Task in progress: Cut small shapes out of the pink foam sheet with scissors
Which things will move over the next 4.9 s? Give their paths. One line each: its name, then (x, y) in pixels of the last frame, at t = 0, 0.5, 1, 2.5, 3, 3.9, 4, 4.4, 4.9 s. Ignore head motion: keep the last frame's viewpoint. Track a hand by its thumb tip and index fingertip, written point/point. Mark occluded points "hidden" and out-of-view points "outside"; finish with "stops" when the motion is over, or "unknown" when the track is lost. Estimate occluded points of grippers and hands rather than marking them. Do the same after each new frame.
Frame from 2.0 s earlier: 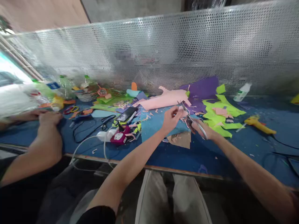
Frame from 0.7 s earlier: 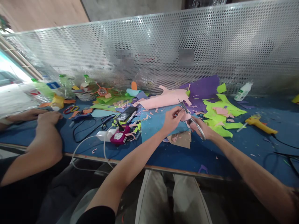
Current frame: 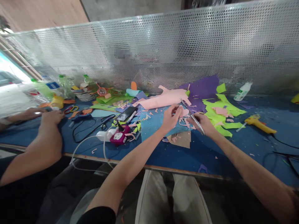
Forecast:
silver metal scissors: (194, 120) (196, 109) (209, 108) (191, 118) (191, 118) (201, 115) (202, 110) (190, 116) (189, 117)
small pink foam piece: (183, 112) (186, 115) (185, 119) (179, 110) stops
left hand: (182, 107)/(181, 113) (185, 110)/(183, 112) (188, 122)/(186, 118) (180, 106)/(179, 111) (182, 108)/(180, 113) (184, 110)/(182, 113) (182, 108)/(183, 110) (180, 106)/(179, 109) (182, 107)/(180, 111)
right hand: (186, 120)/(195, 124) (189, 116)/(189, 115) (198, 111)/(202, 113) (191, 123)/(189, 124) (192, 123)/(189, 125) (195, 116)/(201, 119) (199, 113)/(200, 117) (190, 121)/(190, 124) (189, 122)/(188, 125)

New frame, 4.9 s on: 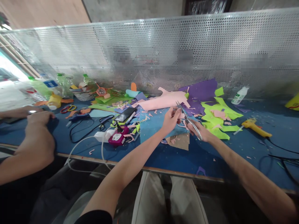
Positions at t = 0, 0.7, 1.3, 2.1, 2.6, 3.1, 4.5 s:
silver metal scissors: (188, 119) (195, 119) (192, 119) (191, 120) (196, 120) (194, 119) (192, 121)
right hand: (188, 124)/(187, 127) (190, 120)/(197, 123) (192, 124)/(190, 127) (191, 124)/(191, 128) (192, 120)/(196, 123) (191, 123)/(193, 125) (195, 126)/(191, 128)

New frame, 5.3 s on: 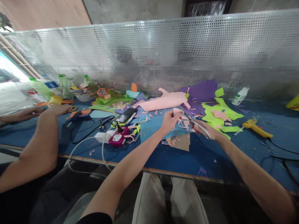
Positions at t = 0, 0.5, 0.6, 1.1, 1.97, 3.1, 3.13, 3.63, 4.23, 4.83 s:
small pink foam piece: (178, 112) (177, 112) (177, 112) (178, 112) (179, 113) (180, 114) (180, 114) (181, 114) (182, 117) (183, 117)

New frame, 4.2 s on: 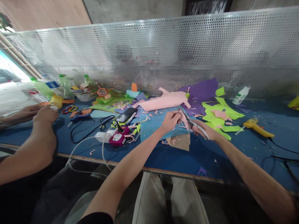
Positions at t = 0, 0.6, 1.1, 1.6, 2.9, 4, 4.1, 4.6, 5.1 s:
silver metal scissors: (191, 121) (190, 121) (199, 112) (198, 112) (192, 122) (190, 120) stops
small pink foam piece: (182, 116) (183, 117) (184, 118) (187, 121) (177, 109) (177, 109) (178, 110) stops
left hand: (181, 114)/(179, 121) (181, 114)/(180, 121) (185, 117)/(179, 122) (188, 122)/(185, 127) (181, 109)/(179, 114) (181, 112)/(180, 116) (181, 112)/(180, 116) (182, 113)/(181, 117) (183, 113)/(181, 119)
right hand: (193, 127)/(191, 130) (191, 127)/(191, 130) (193, 116)/(196, 118) (189, 119)/(195, 118) (189, 127)/(191, 127) (191, 126)/(190, 128) stops

